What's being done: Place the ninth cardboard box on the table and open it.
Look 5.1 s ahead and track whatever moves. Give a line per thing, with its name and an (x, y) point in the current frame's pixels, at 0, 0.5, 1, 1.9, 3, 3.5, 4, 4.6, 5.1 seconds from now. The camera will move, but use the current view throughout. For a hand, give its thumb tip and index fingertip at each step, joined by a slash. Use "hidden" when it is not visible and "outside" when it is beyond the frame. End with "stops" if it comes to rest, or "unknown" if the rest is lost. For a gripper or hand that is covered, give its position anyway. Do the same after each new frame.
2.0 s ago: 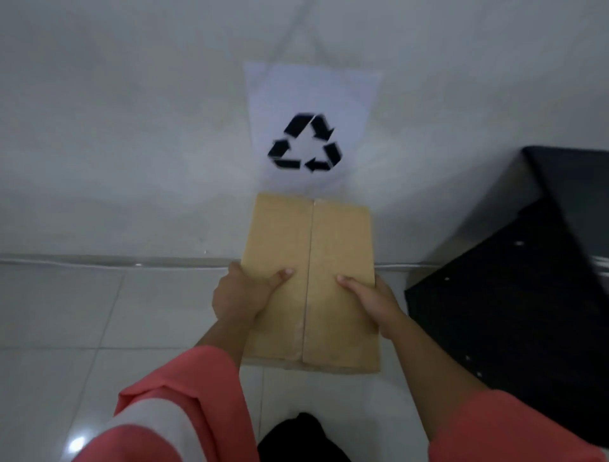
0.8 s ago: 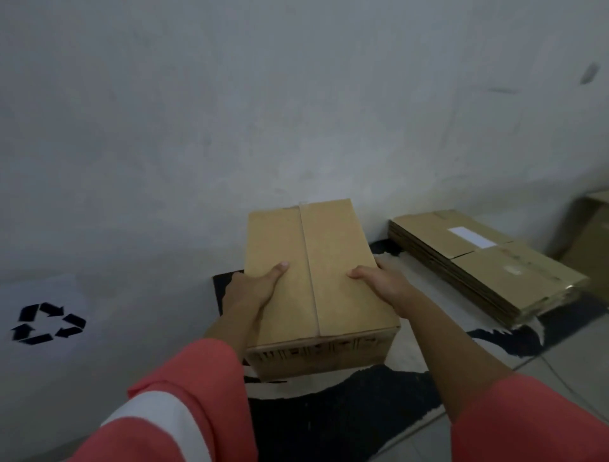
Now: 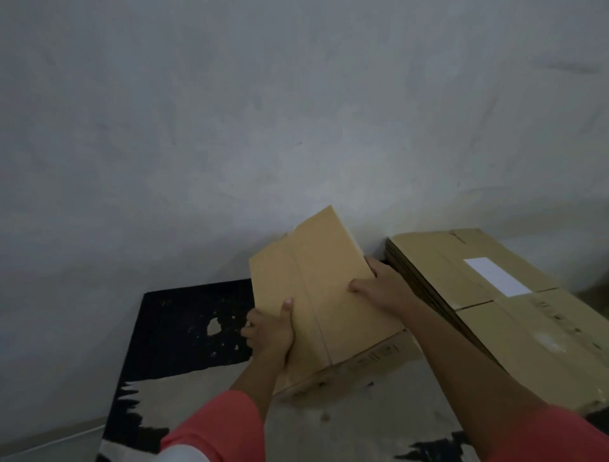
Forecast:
brown PICO cardboard box: (322, 300) (323, 310) (310, 312) (255, 333) (265, 341) stops
blue utility knife: hidden (386, 371) (386, 371) hidden (356, 358) (356, 305) (261, 271) (246, 275) (249, 282)
left hand: (289, 296)/(255, 311) (329, 264)/(275, 269) (297, 273)/(295, 288) (198, 372)/(210, 381) (270, 319)/(242, 292) (257, 312)/(244, 293) (243, 311)/(240, 285) (236, 309)/(239, 282) (244, 310)/(237, 284)
right hand: (345, 282)/(356, 262) (332, 250)/(328, 256) (347, 279)/(338, 297) (245, 347)/(259, 297) (345, 355)/(356, 342) (352, 299)/(354, 310) (263, 264)/(272, 272) (249, 270)/(254, 273) (251, 270)/(256, 274)

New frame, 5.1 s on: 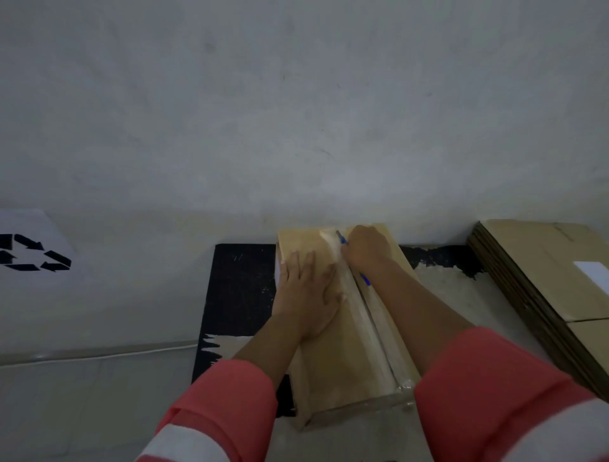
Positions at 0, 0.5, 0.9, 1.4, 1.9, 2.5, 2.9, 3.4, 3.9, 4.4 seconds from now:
blue utility knife: (353, 259) (373, 303) (418, 402) outside (438, 448) (428, 431) (430, 431) (513, 415) (396, 265) (395, 239)
left hand: (345, 289)/(332, 257) (341, 291)/(330, 259) (342, 292)/(329, 260) (352, 303)/(330, 281) (349, 404)/(341, 321) (351, 392)/(340, 329) (375, 367)/(339, 332) (379, 363)/(340, 321) (392, 372)/(337, 290) (322, 364)/(325, 280)
right hand: (347, 243)/(353, 249) (358, 277)/(375, 287) (393, 362)/(422, 382) (437, 431)/(463, 459) (415, 442)/(440, 455) (404, 423)/(428, 431) (405, 412)/(442, 450) (486, 402)/(525, 437) (372, 279)/(399, 277) (366, 266)/(392, 233)

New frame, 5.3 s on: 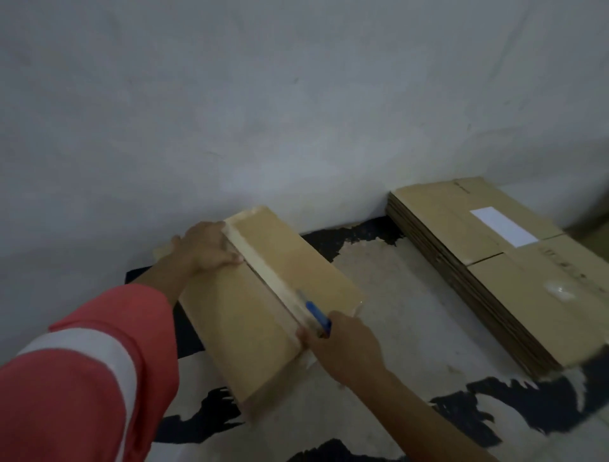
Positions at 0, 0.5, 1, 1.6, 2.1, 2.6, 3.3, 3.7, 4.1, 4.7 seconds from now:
brown PICO cardboard box: (262, 305) (263, 304) (265, 302) (265, 302) (265, 302) (265, 302) (265, 302) (279, 300) (275, 299) (267, 300)
blue utility knife: (322, 320) (320, 321) (334, 366) (334, 345) (387, 304) (390, 336) stops
left hand: (254, 260)/(228, 226) (281, 375)/(255, 318) (278, 356)/(256, 297) (278, 360)/(255, 296) (282, 310)/(255, 293) (281, 314)/(259, 284) (278, 314)/(255, 282) (289, 313)/(241, 272) (208, 288)/(195, 226) (191, 321)/(142, 315)
right hand: (301, 325)/(323, 336) (307, 320)/(323, 345) (317, 369)/(351, 385) (324, 340)/(347, 361) (375, 301)/(388, 308) (361, 283)/(369, 285) (254, 287)/(288, 241) (325, 219)/(321, 249) (364, 215)/(358, 204) (336, 271)/(349, 249)

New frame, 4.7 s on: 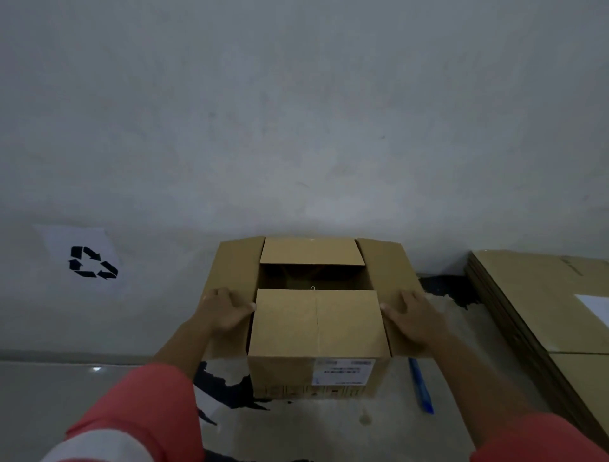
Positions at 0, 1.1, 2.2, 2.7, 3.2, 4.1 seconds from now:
brown PICO cardboard box: (316, 312) (314, 324) (332, 299) (314, 290) (280, 297) (291, 312)
left hand: (254, 303)/(224, 289) (273, 380)/(255, 292) (305, 219)/(274, 203) (309, 151)/(319, 194) (239, 216)/(236, 220) (230, 261)/(212, 239)
right hand: (382, 303)/(403, 289) (368, 343)/(399, 286) (439, 254)/(451, 233) (329, 216)/(318, 189) (255, 222)/(257, 231) (386, 269)/(386, 268)

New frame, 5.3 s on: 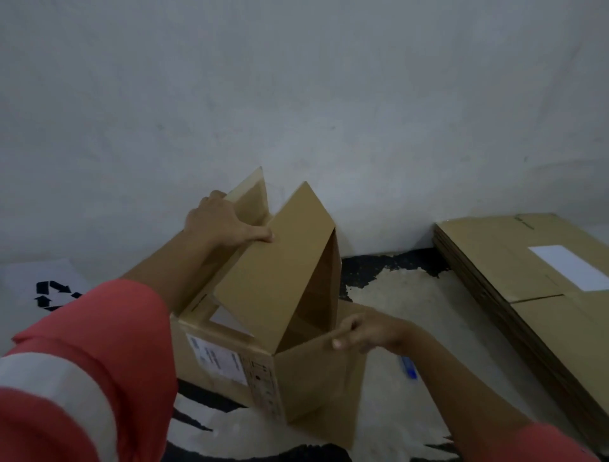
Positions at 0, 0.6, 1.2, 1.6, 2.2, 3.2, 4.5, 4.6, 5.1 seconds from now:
brown PICO cardboard box: (276, 319) (277, 321) (295, 345) (296, 361) (296, 365) (295, 365) (601, 299) (601, 298) (594, 296)
left hand: (274, 236)/(231, 208) (283, 230)/(230, 204) (275, 283)/(236, 262) (254, 327)/(220, 294) (249, 329)/(203, 329) (240, 341)/(211, 347) (512, 262)/(471, 266) (519, 265)/(479, 270) (524, 271)/(479, 278)
right hand: (325, 342)/(333, 342) (350, 254)/(352, 260) (326, 258)/(339, 257) (343, 312)/(355, 289) (343, 339)/(373, 318) (340, 334)/(371, 319) outside outside outside

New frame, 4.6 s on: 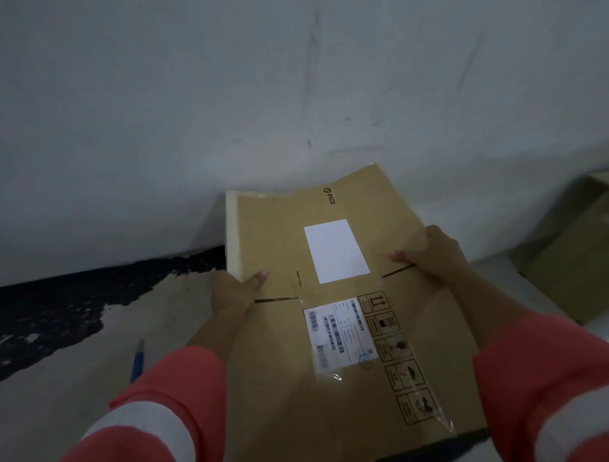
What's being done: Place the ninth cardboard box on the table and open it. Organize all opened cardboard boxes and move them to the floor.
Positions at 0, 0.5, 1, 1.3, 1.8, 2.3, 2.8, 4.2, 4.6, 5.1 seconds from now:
brown PICO cardboard box: (338, 297) (350, 290) (349, 294) (350, 289) (355, 290) (353, 289) (347, 278) (325, 244) (324, 240) (330, 233)
left hand: (266, 269)/(239, 275) (284, 272)/(248, 282) (280, 279)/(236, 270) (294, 270)/(282, 239) (380, 279)/(338, 252) (378, 279)/(338, 252) (354, 268)/(329, 231) (294, 193)/(299, 131) (290, 192)/(298, 140) (291, 188)/(298, 131)
right hand: (388, 253)/(422, 238) (387, 251)/(404, 246) (387, 256)/(393, 255) (389, 257)/(391, 261) (393, 261)/(392, 272) (393, 259)/(390, 273) (389, 240)/(397, 238) (323, 191)/(314, 135) (366, 192)/(357, 149) (364, 179)/(362, 149)

